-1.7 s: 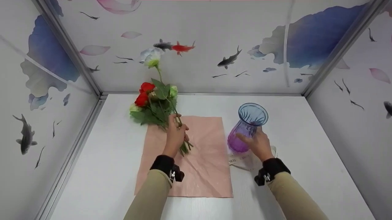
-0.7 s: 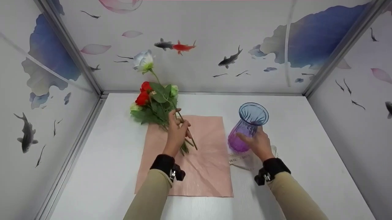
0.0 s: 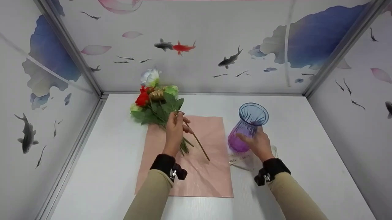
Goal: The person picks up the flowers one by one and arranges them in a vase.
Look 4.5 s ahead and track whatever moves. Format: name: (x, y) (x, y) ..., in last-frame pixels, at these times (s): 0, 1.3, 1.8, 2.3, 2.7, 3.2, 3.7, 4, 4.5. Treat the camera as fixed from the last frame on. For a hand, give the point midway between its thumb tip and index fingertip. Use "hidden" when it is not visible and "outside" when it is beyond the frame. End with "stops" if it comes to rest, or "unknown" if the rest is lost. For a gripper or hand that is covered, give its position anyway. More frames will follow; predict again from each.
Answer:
white-blue rose with leafy stem: (171, 109) (166, 101) (168, 98) (185, 95) (200, 94) (208, 95) (215, 94) (219, 95) (226, 96)
left hand: (186, 114) (186, 102) (188, 98) (201, 98) (213, 100) (221, 101) (228, 102) (231, 102) (238, 105)

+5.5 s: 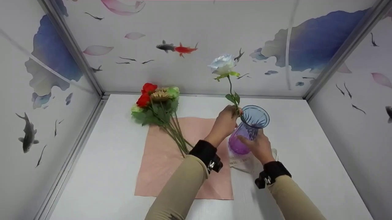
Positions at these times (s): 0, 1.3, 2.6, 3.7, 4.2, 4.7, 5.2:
white-blue rose with leafy stem: (235, 103) (242, 101) (253, 101) (245, 102) stops
left hand: (244, 113) (247, 110) (257, 110) (234, 109) (212, 111) (196, 115) (187, 119)

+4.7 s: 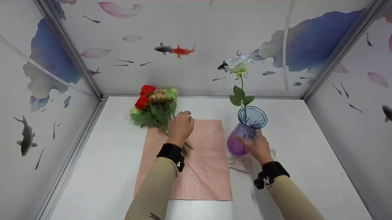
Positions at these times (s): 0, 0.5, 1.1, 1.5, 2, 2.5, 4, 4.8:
left hand: (194, 116) (186, 120) (185, 127) (186, 131) (187, 135) (187, 137) (189, 139) (190, 132)

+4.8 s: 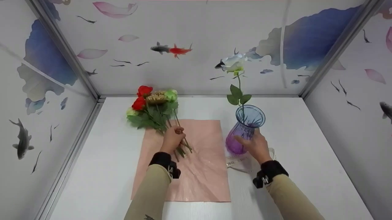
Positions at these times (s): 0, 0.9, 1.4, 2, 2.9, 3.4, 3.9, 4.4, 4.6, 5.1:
light green rose with leafy stem: (175, 112) (180, 116) (176, 116) (181, 117) (178, 119) (180, 117) (181, 112) (185, 105) (185, 101) (185, 92)
left hand: (188, 132) (193, 134) (197, 140) (197, 136) (192, 128) (193, 125) (195, 118) (198, 111) (199, 107) (199, 98)

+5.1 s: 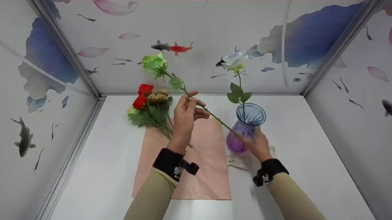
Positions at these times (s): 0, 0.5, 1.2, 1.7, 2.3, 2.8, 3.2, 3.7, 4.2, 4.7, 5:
light green rose with leafy stem: (185, 90) (183, 86) (191, 84) (202, 85) (210, 89) (210, 87) (210, 86) (212, 84) (215, 83) (219, 81) (220, 81)
left hand: (200, 96) (198, 90) (206, 88) (215, 90) (222, 94) (222, 93) (222, 92) (224, 92) (226, 91) (230, 89) (230, 89)

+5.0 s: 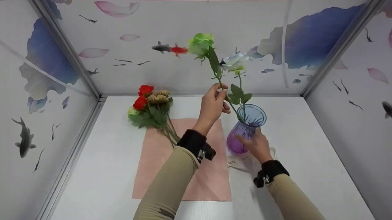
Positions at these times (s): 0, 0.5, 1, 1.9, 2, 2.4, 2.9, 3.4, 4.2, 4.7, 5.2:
light green rose with leafy stem: (221, 82) (226, 87) (230, 94) (233, 101) (234, 101) (234, 101) (236, 100) (236, 100) (238, 106) stops
left hand: (231, 90) (235, 96) (238, 102) (241, 109) (241, 109) (241, 110) (241, 113) (239, 115) (228, 118) (221, 119) (212, 119)

